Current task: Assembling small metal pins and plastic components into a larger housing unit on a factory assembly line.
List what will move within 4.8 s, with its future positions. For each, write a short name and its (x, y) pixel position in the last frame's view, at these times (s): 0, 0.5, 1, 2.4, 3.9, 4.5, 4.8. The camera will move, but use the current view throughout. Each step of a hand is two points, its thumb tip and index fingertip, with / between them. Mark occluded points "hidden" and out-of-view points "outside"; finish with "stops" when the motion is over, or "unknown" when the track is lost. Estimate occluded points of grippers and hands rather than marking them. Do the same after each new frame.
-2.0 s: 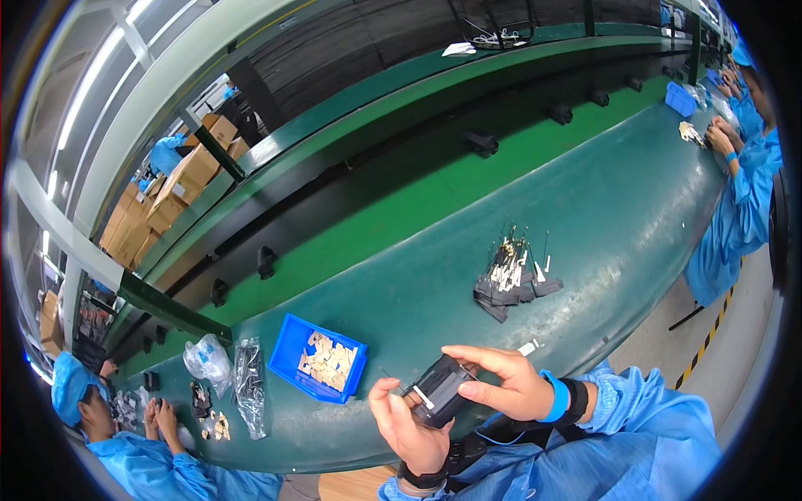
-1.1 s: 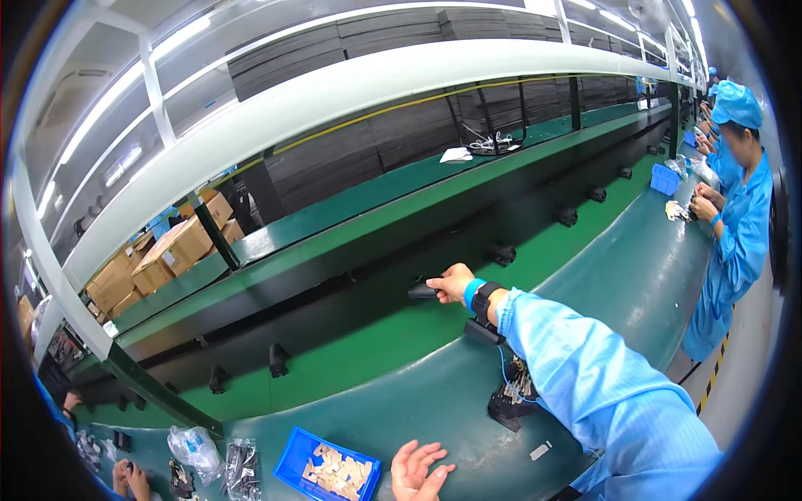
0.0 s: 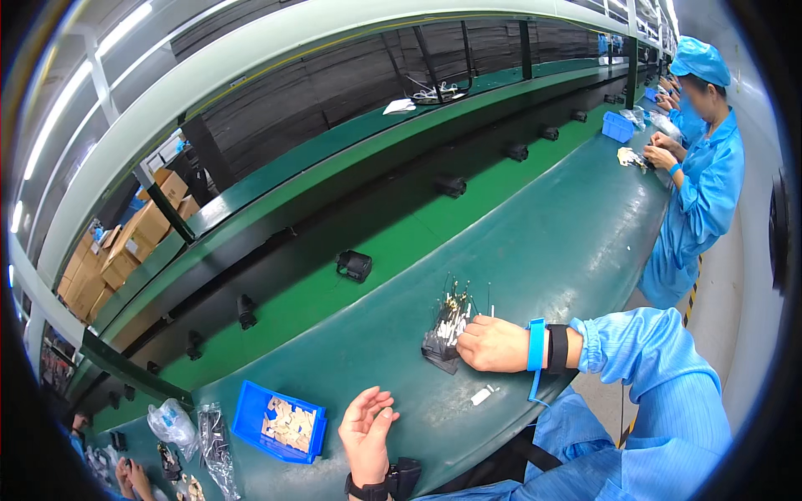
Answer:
black flexible strip with thin wire: hidden hidden (467, 416) hidden (441, 388) (442, 395) (425, 442)
left hand: (390, 411)/(375, 389) (405, 403)/(394, 380) (442, 433)/(419, 405) (436, 447)/(429, 439) (271, 429)/(269, 429) (303, 430)/(307, 430) (407, 458)/(424, 453)
right hand: (472, 356)/(471, 349) (471, 335)/(468, 331) (487, 410)/(478, 402) (449, 445)/(447, 439) (458, 394)/(452, 390) (457, 395)/(454, 388) (462, 444)/(454, 432)

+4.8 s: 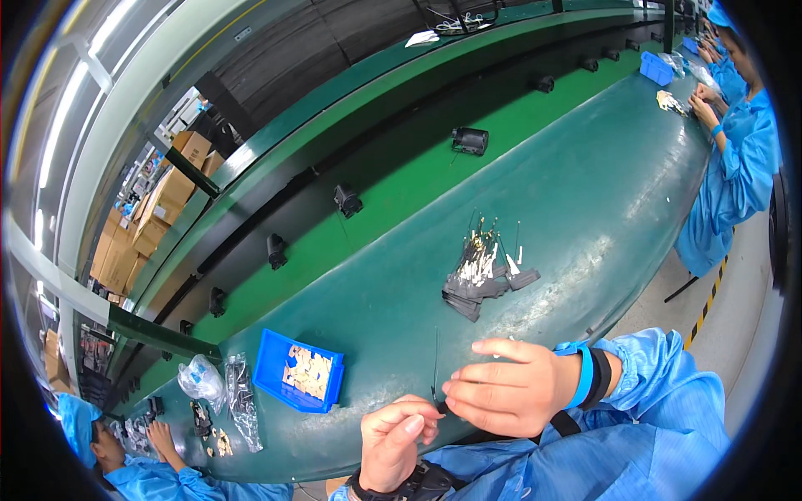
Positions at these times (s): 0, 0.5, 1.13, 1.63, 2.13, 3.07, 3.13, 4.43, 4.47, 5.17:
black plastic housing: (347, 199) (347, 199) (347, 199) (347, 199) (347, 199) (485, 220) (510, 267) (445, 384) (444, 384) (454, 375)
black flexible strip with thin wire: (439, 403) (441, 396) (436, 392) (441, 390) (505, 299) (534, 253) (536, 283) (445, 409) stops
left hand: (420, 418)/(439, 413) (426, 414)/(430, 409) (441, 405)/(431, 398) (442, 406)/(437, 396) (418, 297)/(408, 277) (466, 267)/(448, 204) (487, 326)/(476, 255) (454, 422)/(406, 382) (457, 421)/(408, 380) (468, 421)/(416, 390)
right hand: (474, 411)/(466, 398) (477, 416)/(462, 409) (447, 406)/(436, 378) (452, 388)/(444, 382) (510, 299)/(508, 291) (537, 251)/(529, 249) (539, 272)/(530, 270) (467, 402)/(464, 396) stops

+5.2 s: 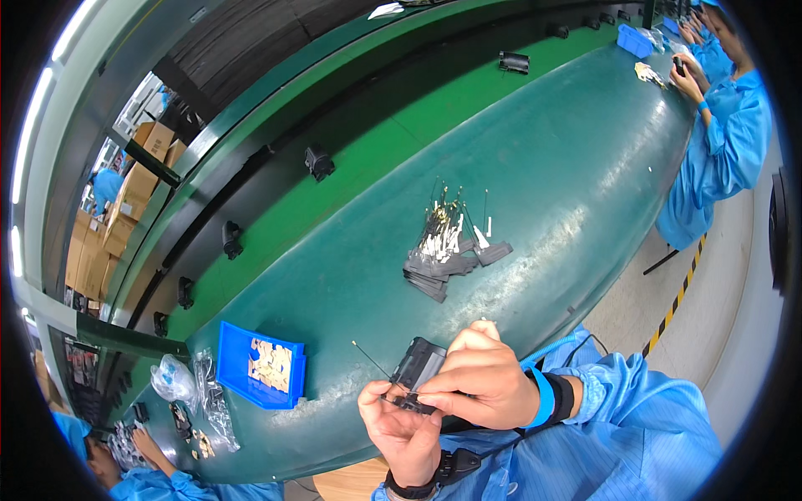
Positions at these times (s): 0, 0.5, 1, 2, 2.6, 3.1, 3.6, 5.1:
left hand: (441, 415)/(382, 383) (415, 419)/(376, 373) (419, 416)/(376, 376) (422, 420)/(372, 379) (419, 418)/(371, 379) (414, 419)/(368, 380) stops

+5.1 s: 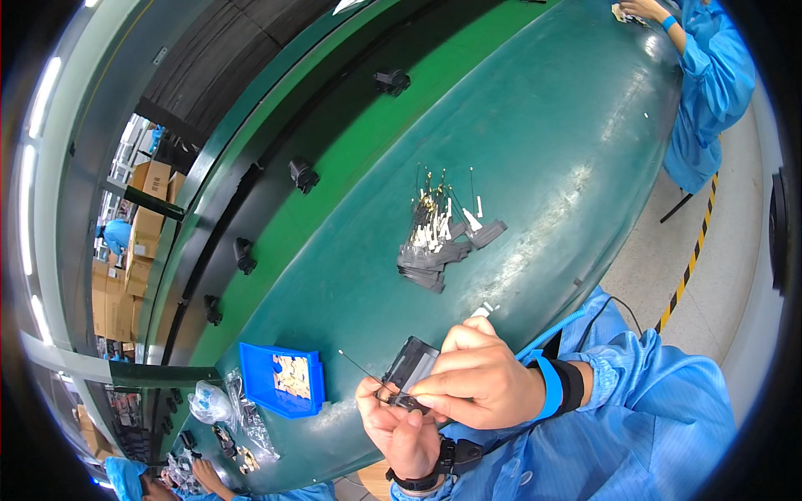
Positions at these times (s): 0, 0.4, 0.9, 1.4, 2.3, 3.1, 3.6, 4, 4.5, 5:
left hand: (414, 413)/(376, 380) (414, 414)/(376, 379) (411, 411)/(378, 380) (418, 409)/(379, 379) (414, 410)/(379, 389) (413, 410)/(383, 392) (425, 403)/(390, 391) (419, 405)/(392, 390) (419, 401)/(391, 386) (420, 405)/(384, 381)
right hand: (428, 400)/(418, 392) (436, 402)/(418, 393) (438, 402)/(423, 395) (436, 399)/(424, 393) (432, 405)/(418, 400) (429, 408)/(423, 390) (427, 401)/(438, 393) (432, 391)/(445, 383) (435, 386)/(425, 359) (417, 394)/(399, 353)

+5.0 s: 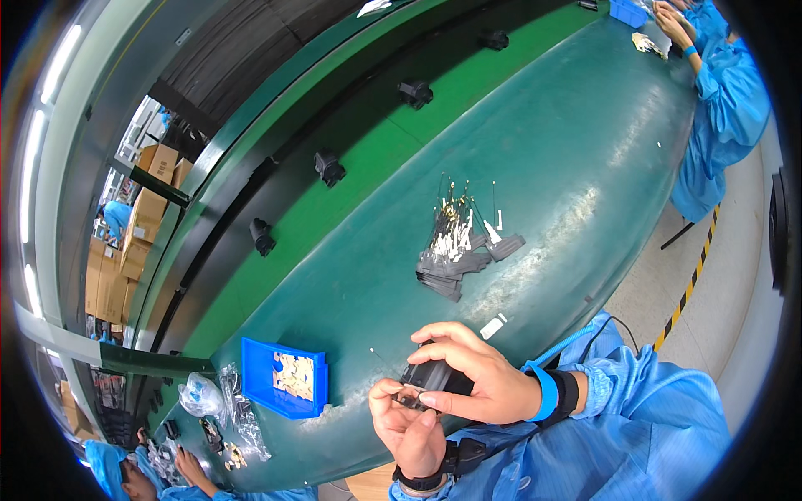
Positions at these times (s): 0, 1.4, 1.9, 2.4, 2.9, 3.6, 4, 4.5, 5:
black plastic housing: (432, 380) (419, 376) (412, 371) (407, 368) (394, 374) (391, 374) (389, 372) (383, 376) (381, 379)
black flexible strip with thin wire: (414, 393) (399, 383) (397, 385) (391, 386) (381, 389) (379, 388) (378, 387) (377, 395) (377, 397)
left hand: (429, 412)/(393, 387) (400, 398)/(383, 376) (423, 404)/(380, 379) (412, 413)/(370, 382) (412, 411)/(359, 382) (411, 409)/(359, 383) (407, 408)/(362, 388) (407, 409)/(368, 407) (409, 414)/(369, 410)
right hand: (430, 400)/(414, 358) (442, 404)/(430, 372) (442, 402)/(435, 390) (443, 416)/(424, 415) (428, 405)/(421, 392) (420, 403)/(412, 394) (417, 404)/(408, 389) (416, 403)/(411, 390) (412, 403)/(417, 395)

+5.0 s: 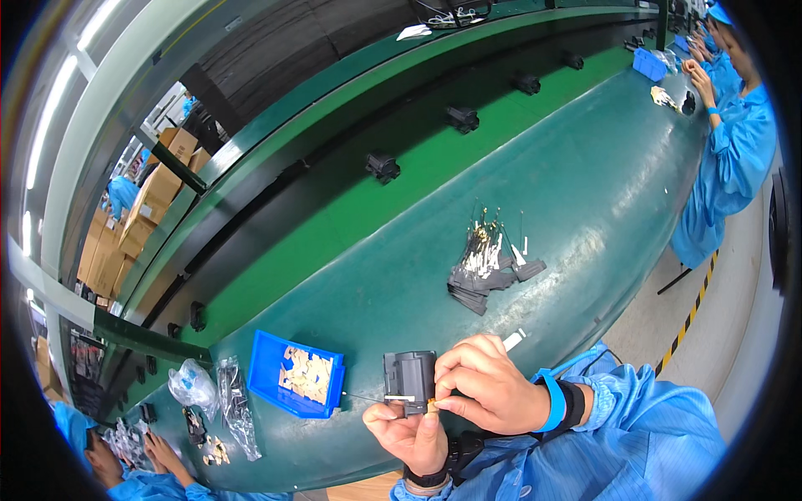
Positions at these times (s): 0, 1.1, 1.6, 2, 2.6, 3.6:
black plastic housing: (409, 381) (386, 418) (416, 409) (425, 405) stops
black flexible strip with thin wire: (400, 400) (377, 436) (403, 427) (407, 424) stops
left hand: (431, 417)/(388, 413) (407, 450)/(367, 442) (435, 443)/(388, 437) (437, 439)/(391, 434) (436, 435)/(392, 432) (418, 442)/(394, 432)
right hand: (441, 403)/(446, 396) (428, 446)/(418, 435) (446, 422)/(444, 410) (450, 407)/(456, 401) (450, 403)/(456, 399) (431, 432)/(422, 366)

